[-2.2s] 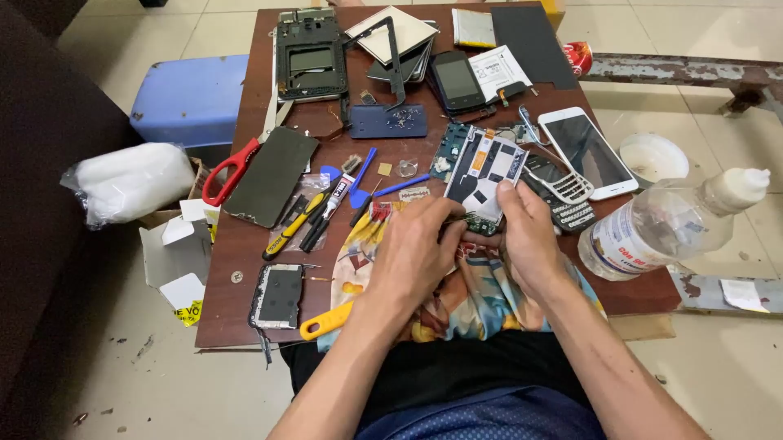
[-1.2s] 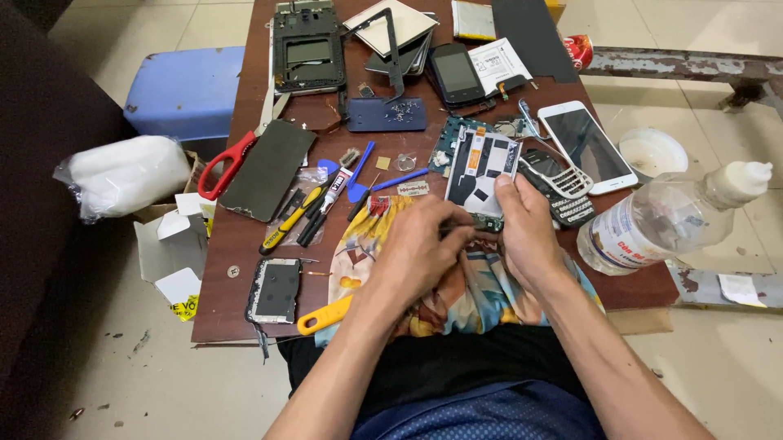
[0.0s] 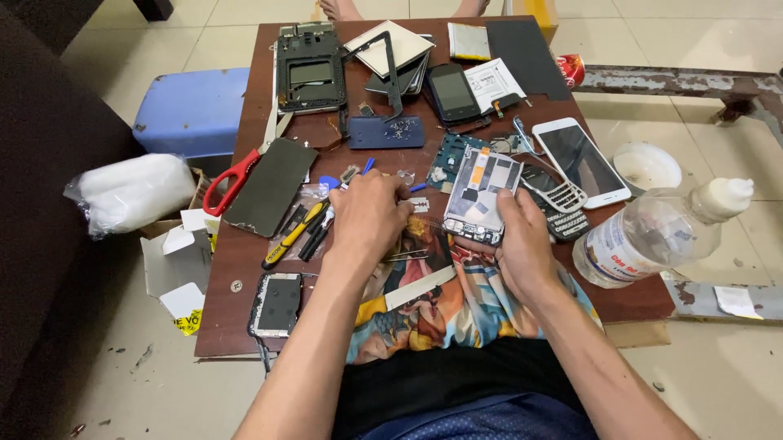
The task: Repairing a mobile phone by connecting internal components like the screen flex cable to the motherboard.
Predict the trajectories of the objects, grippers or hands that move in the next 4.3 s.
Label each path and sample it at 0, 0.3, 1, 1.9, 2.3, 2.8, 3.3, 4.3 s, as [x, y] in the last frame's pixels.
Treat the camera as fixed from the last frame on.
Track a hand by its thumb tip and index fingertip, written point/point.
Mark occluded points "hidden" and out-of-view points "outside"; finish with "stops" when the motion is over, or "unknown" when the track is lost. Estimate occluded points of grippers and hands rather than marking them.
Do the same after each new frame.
opened phone chassis with silver plate: [482, 196] [482, 196] [491, 191] [495, 187] [493, 190] [495, 189] [498, 189] [506, 190]
small razor blade: [417, 204] [415, 206] [464, 222] [465, 223] [466, 224] [469, 223] [469, 227] [452, 212]
left hand: [407, 208]/[405, 202] [404, 210]/[401, 199] [458, 235]/[453, 233] [470, 238]/[468, 235] [463, 234]/[459, 233] [467, 235]/[463, 232] [466, 237]/[460, 233] [449, 218]/[453, 218]
right hand: [503, 188]/[489, 188] [503, 190]/[488, 189] [491, 197]/[494, 188] [489, 202]/[497, 189] [494, 199]/[497, 189] [495, 204]/[504, 192] [491, 201]/[495, 187] [501, 198]/[509, 187]

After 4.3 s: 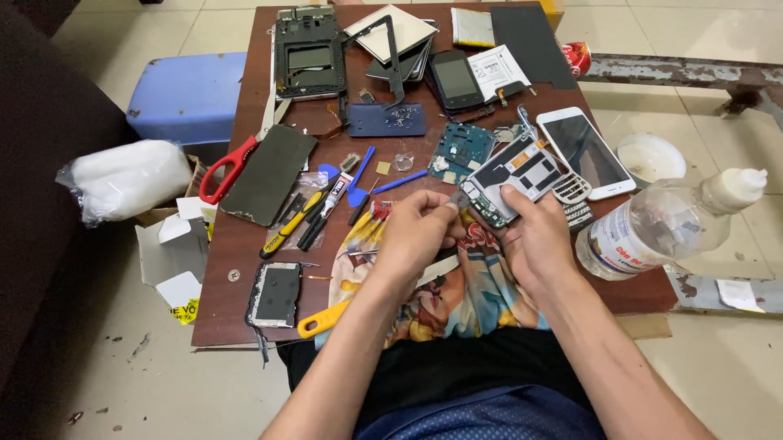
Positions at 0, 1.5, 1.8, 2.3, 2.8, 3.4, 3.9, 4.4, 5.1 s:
left hand: [454, 208]/[458, 208] [473, 228]/[473, 220] [464, 218]/[462, 215] [455, 214]/[452, 214] [455, 217]/[454, 215] [460, 216]/[457, 215] stops
right hand: [507, 188]/[515, 177] [507, 180]/[515, 172] [500, 184]/[508, 168] [502, 187]/[510, 170] [507, 183]/[511, 172] [507, 181]/[512, 164] [497, 181]/[506, 163] [505, 185]/[509, 175] [507, 185]/[511, 171]

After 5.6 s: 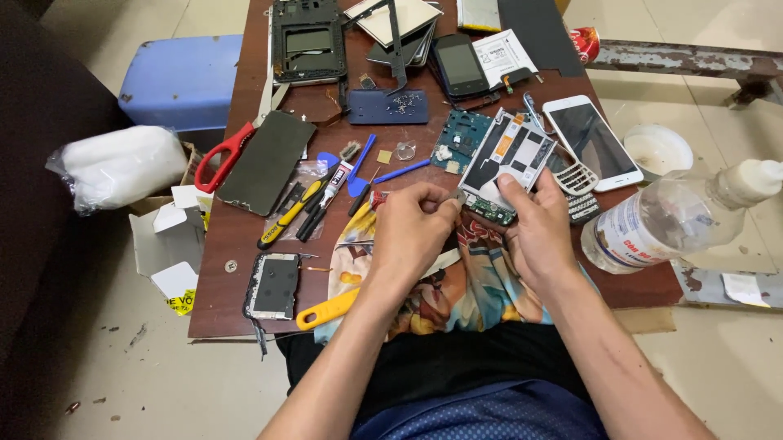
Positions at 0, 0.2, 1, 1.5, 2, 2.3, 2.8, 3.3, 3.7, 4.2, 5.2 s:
opened phone chassis with silver plate: [507, 167] [502, 169] [496, 173] [492, 173] [487, 181] stops
left hand: [454, 212]/[454, 208] [455, 209]/[458, 204] [453, 213]/[463, 208] [456, 218]/[452, 212] stops
right hand: [504, 177]/[512, 160] [502, 178]/[510, 162] [491, 181]/[497, 163] [513, 163]/[493, 164] [501, 169]/[485, 168] [500, 172]/[483, 171] [498, 171]/[482, 170] [497, 171]/[480, 173] stops

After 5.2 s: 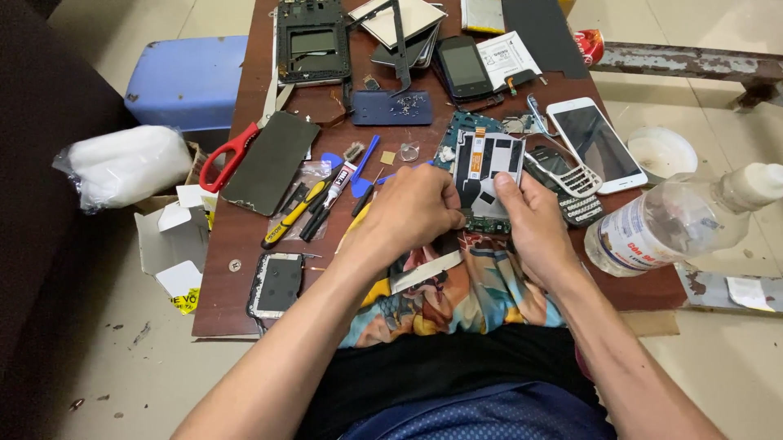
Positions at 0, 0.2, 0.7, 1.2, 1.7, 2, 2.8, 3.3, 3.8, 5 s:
opened phone chassis with silver plate: [489, 183] [490, 185] [488, 181] [484, 165] [475, 189] [470, 203] [463, 199] [470, 162] [469, 167] [460, 175]
left hand: [456, 223]/[453, 220] [456, 223]/[455, 218] [456, 221]/[452, 218] [423, 198]/[411, 187] [401, 181]/[383, 163] [355, 177]/[337, 161] [452, 207]/[433, 207] [453, 180]/[451, 179] [449, 185]/[450, 186] [444, 192]/[444, 192]
right hand: [498, 176]/[484, 177] [497, 176]/[481, 175] [497, 174]/[482, 173] [486, 149]/[483, 155] [476, 182]/[481, 180] [476, 200]/[497, 188] [471, 254]/[472, 230] [467, 223]/[468, 202] [465, 222]/[468, 202] [445, 223]/[457, 210]

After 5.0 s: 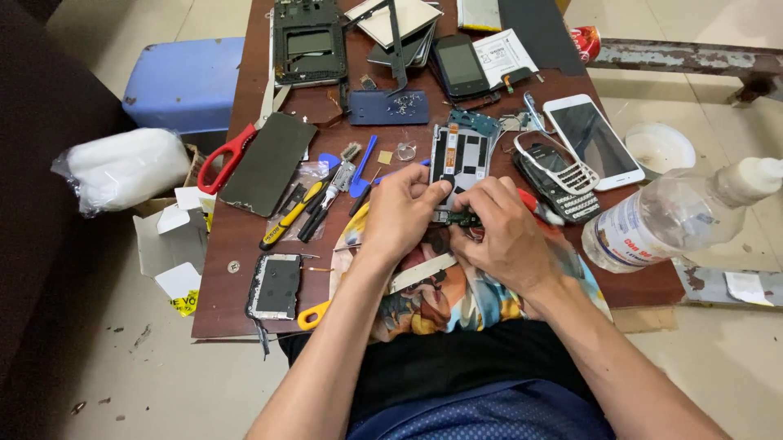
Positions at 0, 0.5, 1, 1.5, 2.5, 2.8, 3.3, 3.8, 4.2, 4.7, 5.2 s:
opened phone chassis with silver plate: [459, 175] [452, 171] [450, 166] [463, 166] [492, 176] [512, 173] [507, 179] stops
yellow-handled knife: [393, 285] [393, 285] [393, 285] [393, 285] [393, 285] [393, 285] [391, 262] [390, 242] [389, 241] [391, 237] [421, 254]
left hand: [443, 192]/[443, 192] [436, 186]/[436, 188] [435, 183]/[438, 182] [439, 182]/[443, 178] [456, 169]/[431, 160] [425, 236]/[426, 234] [413, 224]/[415, 236] [500, 206]/[508, 201] [504, 209]/[507, 208] [501, 205]/[507, 207] [510, 228]/[509, 217]
right hand: [445, 223]/[456, 210] [459, 220]/[461, 203] [475, 204]/[481, 176] [483, 205]/[487, 189] [508, 165]/[495, 161] [540, 149]/[501, 141] [545, 139]/[490, 144] [539, 133]/[482, 155] [530, 130]/[476, 159] [528, 137]/[475, 158] [547, 137]/[478, 161]

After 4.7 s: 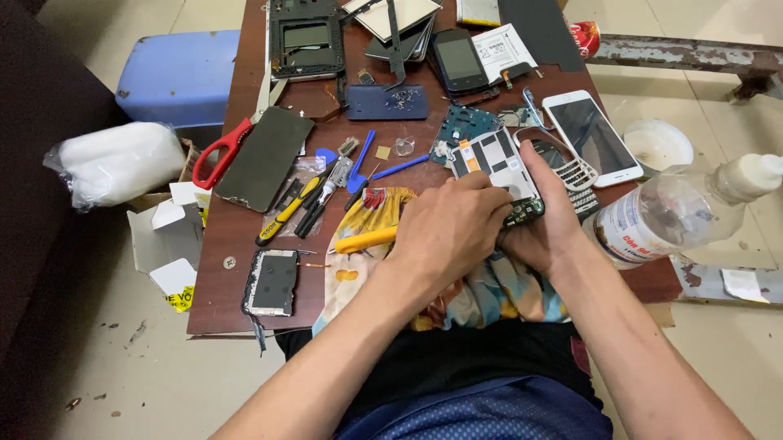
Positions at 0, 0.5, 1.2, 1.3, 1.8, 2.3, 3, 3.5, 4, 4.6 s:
opened phone chassis with silver plate: [498, 177] [503, 175] [505, 170] [505, 170] [510, 174] [509, 176] [510, 188] [500, 187] [482, 182] [482, 182]
yellow-handled knife: [390, 235] [419, 251] [415, 258] [415, 258] [397, 228] [400, 229] [378, 196] [368, 240] [368, 268] [369, 274]
left hand: [501, 203]/[507, 205] [509, 226]/[508, 215] [498, 219]/[500, 217] [499, 220]/[500, 219] [501, 205]/[503, 203] [490, 206]/[500, 207] [503, 201]/[514, 206] [477, 213]/[481, 201] [473, 230]/[481, 230] [473, 235]/[480, 226]
right hand: [529, 134]/[475, 155] [547, 135]/[478, 158] [559, 141]/[482, 154] [559, 140]/[482, 154] [549, 143]/[497, 153] [548, 139]/[491, 152] [523, 147]/[484, 181] [531, 146]/[488, 162] [537, 157]/[478, 162] [538, 163]/[481, 164]

